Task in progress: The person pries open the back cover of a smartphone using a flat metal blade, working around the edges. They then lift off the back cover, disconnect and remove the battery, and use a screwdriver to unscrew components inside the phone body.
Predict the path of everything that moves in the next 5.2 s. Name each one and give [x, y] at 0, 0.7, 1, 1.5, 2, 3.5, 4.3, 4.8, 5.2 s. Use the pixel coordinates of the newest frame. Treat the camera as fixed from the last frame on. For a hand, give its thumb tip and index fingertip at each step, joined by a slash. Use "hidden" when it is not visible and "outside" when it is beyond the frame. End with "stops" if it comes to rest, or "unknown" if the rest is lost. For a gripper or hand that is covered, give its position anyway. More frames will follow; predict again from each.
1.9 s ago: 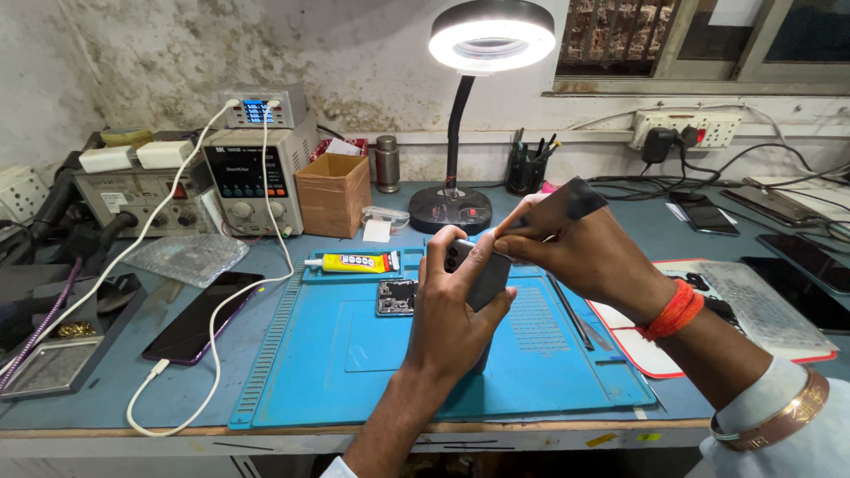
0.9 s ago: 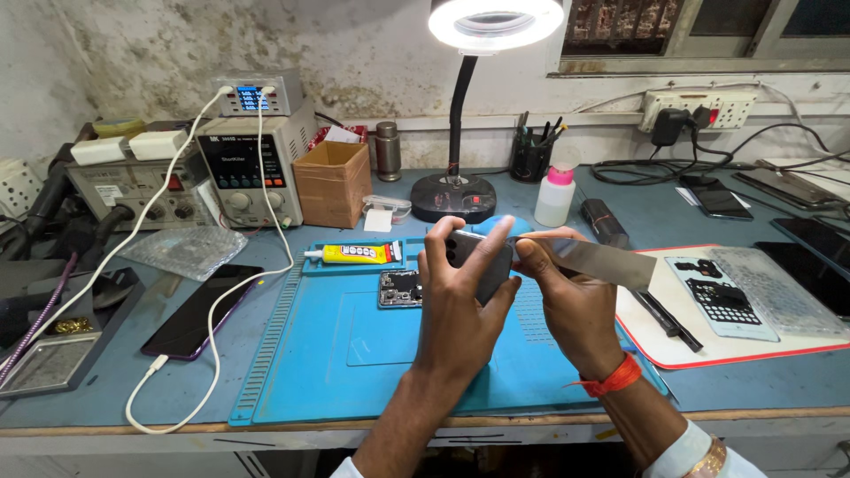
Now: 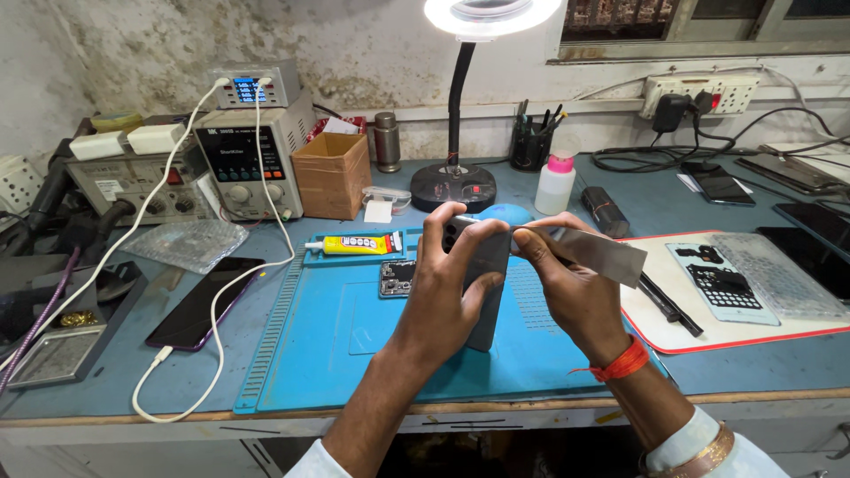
flat metal pry blade: [588, 252] [570, 232] [566, 241] [579, 247] [579, 232] [544, 231] [581, 219] [565, 203] [519, 190]
left hand: [497, 281]/[501, 226] [495, 279]/[495, 224] [495, 279]/[494, 226] [495, 280]/[494, 224] [482, 263]/[472, 225] [482, 285]/[481, 217] [501, 286]/[473, 234] [506, 292]/[477, 238] [516, 290]/[481, 234]
right hand: [518, 237]/[518, 235] [509, 248]/[515, 239] [519, 253]/[511, 235] [521, 237]/[516, 241] [523, 228]/[513, 228] [494, 230]/[482, 227] [515, 237]/[510, 228] [500, 237]/[503, 228] [483, 231]/[498, 226]

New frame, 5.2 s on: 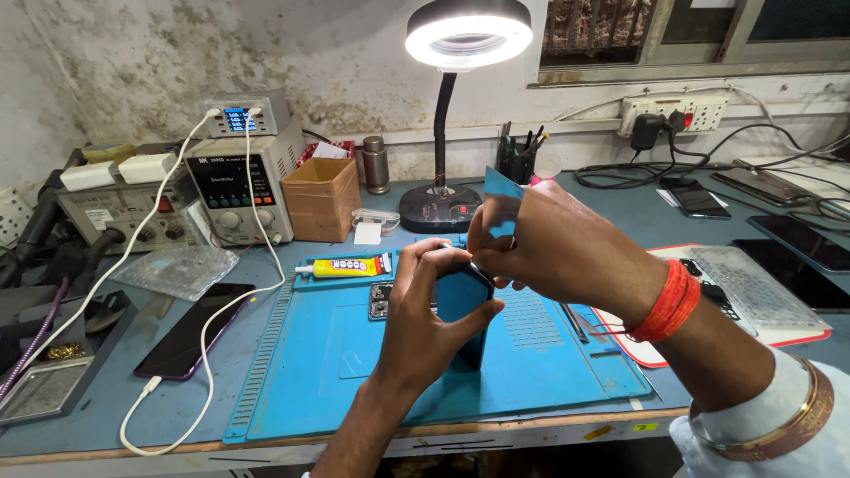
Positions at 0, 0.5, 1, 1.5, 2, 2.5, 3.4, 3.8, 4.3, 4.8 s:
flat metal pry blade: [501, 212] [521, 258] [552, 297] [554, 325] [550, 328] [545, 336] [540, 346] [534, 353] [534, 359] [523, 363]
left hand: [502, 308]/[467, 255] [491, 301]/[457, 254] [496, 304]/[469, 252] [493, 305]/[472, 254] [486, 301]/[480, 255] [468, 291]/[477, 257] [491, 275]/[478, 252] [491, 274]/[479, 253] [484, 274]/[472, 246] [469, 281]/[457, 247]
right hand: [467, 252]/[483, 247] [481, 265]/[484, 256] [495, 279]/[492, 260] [495, 276]/[497, 262] [493, 277]/[492, 259] [489, 283]/[488, 263] [492, 291]/[496, 278] [490, 302]/[493, 290] [485, 308]/[492, 296] [471, 315]/[476, 298]

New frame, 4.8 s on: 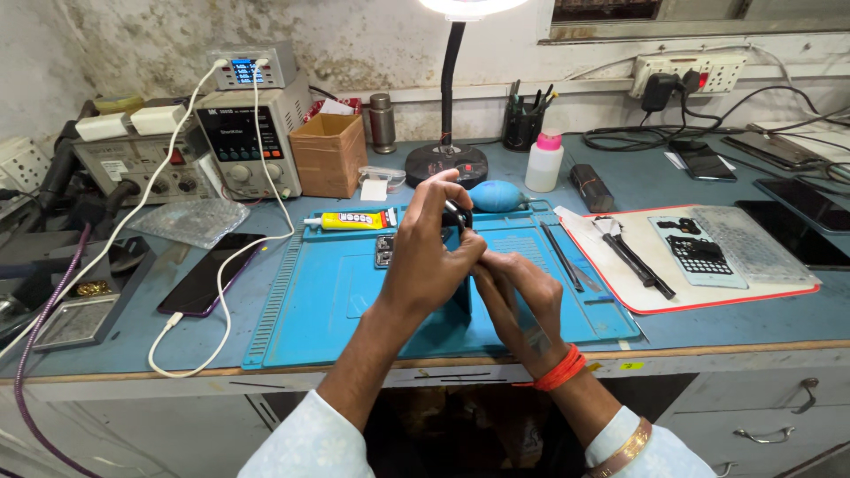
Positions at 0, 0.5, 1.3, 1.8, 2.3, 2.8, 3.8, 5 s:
smartphone body: [457, 246] [440, 250] [464, 237] [466, 241] [456, 245] [451, 241] [443, 255] [435, 264]
flat metal pry blade: [521, 311] [531, 296] [509, 300] [511, 311] [503, 319] [500, 320] [517, 317] [537, 343]
left hand: [472, 233]/[461, 199] [447, 234]/[437, 191] [482, 232]/[469, 191] [480, 228]/[465, 187] [469, 218]/[450, 185] [470, 248]/[440, 175] [475, 278]/[392, 206] [457, 276]/[384, 226]
right hand: [473, 266]/[478, 250] [480, 270]/[478, 251] [479, 265]/[480, 253] [481, 290]/[481, 274] [480, 303]/[480, 288] [472, 307]/[474, 294] [476, 303]/[477, 288] [489, 323]/[482, 295]

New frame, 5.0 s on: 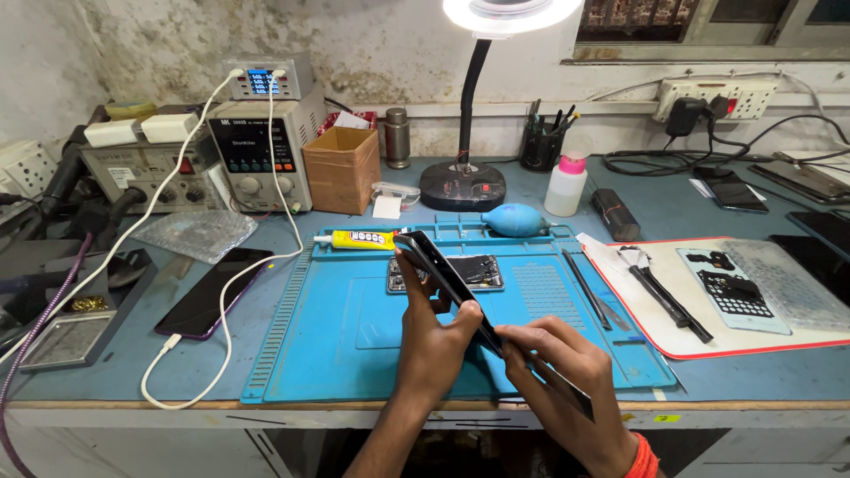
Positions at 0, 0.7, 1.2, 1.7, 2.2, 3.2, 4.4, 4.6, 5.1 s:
flat metal pry blade: [558, 382] [573, 381] [560, 387] [551, 387] [561, 405] [553, 402] [570, 311] stops
left hand: [473, 304]/[397, 246] [475, 310]/[382, 245] [478, 309]/[379, 244] [476, 299]/[376, 242] [459, 291]/[372, 255] [447, 290]/[379, 256] [467, 319]/[422, 247] [468, 312]/[414, 239] [466, 318]/[406, 244]
right hand: [506, 357]/[499, 326] [518, 351]/[519, 327] [513, 355]/[513, 329] [512, 362]/[508, 337] [514, 361]/[514, 338] [505, 361]/[507, 341] [489, 355]/[481, 334] [492, 347]/[486, 329] [493, 342]/[484, 328]

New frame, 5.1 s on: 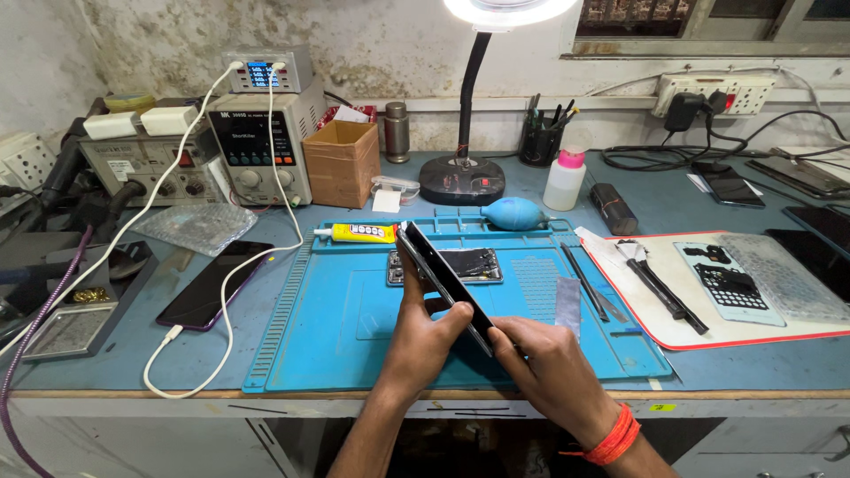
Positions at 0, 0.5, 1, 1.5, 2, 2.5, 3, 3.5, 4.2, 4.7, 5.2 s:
smartphone body: [441, 287] [444, 290] [441, 290] [439, 291] [437, 292] [436, 293] [434, 295] [433, 295] stops
grey phone back cover: [449, 281] [451, 281] [450, 281] [450, 280] [451, 280] [451, 278] [452, 278] [452, 276] [454, 275] [459, 269] [466, 266]
left hand: [465, 311]/[406, 237] [465, 310]/[407, 239] [464, 309]/[403, 240] [466, 309]/[406, 241] [464, 309]/[413, 242] [461, 310]/[403, 239] [460, 311]/[412, 242] [458, 311]/[420, 245] [452, 312]/[426, 251] [448, 314]/[427, 257] [442, 304]/[427, 260]
right hand: [492, 334]/[483, 320] [493, 333]/[485, 316] [494, 326]/[486, 314] [496, 324]/[490, 319] [496, 320]/[493, 314] [498, 317]/[492, 311] [500, 314]/[494, 310] [502, 311]/[494, 309] [504, 307]/[493, 308] [510, 302]/[496, 315] [516, 298]/[501, 294]

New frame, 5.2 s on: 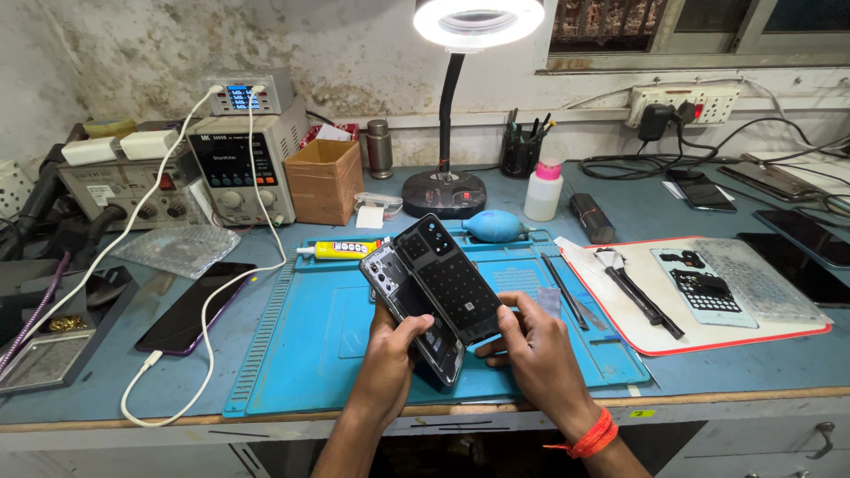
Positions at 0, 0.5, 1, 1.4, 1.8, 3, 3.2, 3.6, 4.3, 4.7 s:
smartphone body: [414, 315] [414, 315] [411, 313] [409, 311] [410, 312] [412, 318] [419, 315] [429, 315] [424, 329] [423, 331]
grey phone back cover: [450, 279] [462, 276] [465, 277] [465, 276] [464, 279] [428, 308] [426, 309] [436, 310] [491, 306] [490, 315]
left hand: [427, 318]/[412, 275] [434, 315]/[428, 287] [426, 305]/[419, 281] [419, 303]/[416, 280] [415, 300]/[416, 277] [396, 298]/[426, 283] [413, 305]/[431, 286] [445, 327]/[438, 286] [445, 323]/[446, 305] [441, 326]/[441, 301]
right hand: [500, 309]/[486, 306] [508, 309]/[502, 283] [509, 309]/[500, 285] [510, 308]/[496, 288] [509, 308]/[494, 289] [445, 384]/[444, 311] [443, 385]/[441, 311] [451, 384]/[448, 305] [487, 320]/[472, 314] [490, 319]/[476, 317]

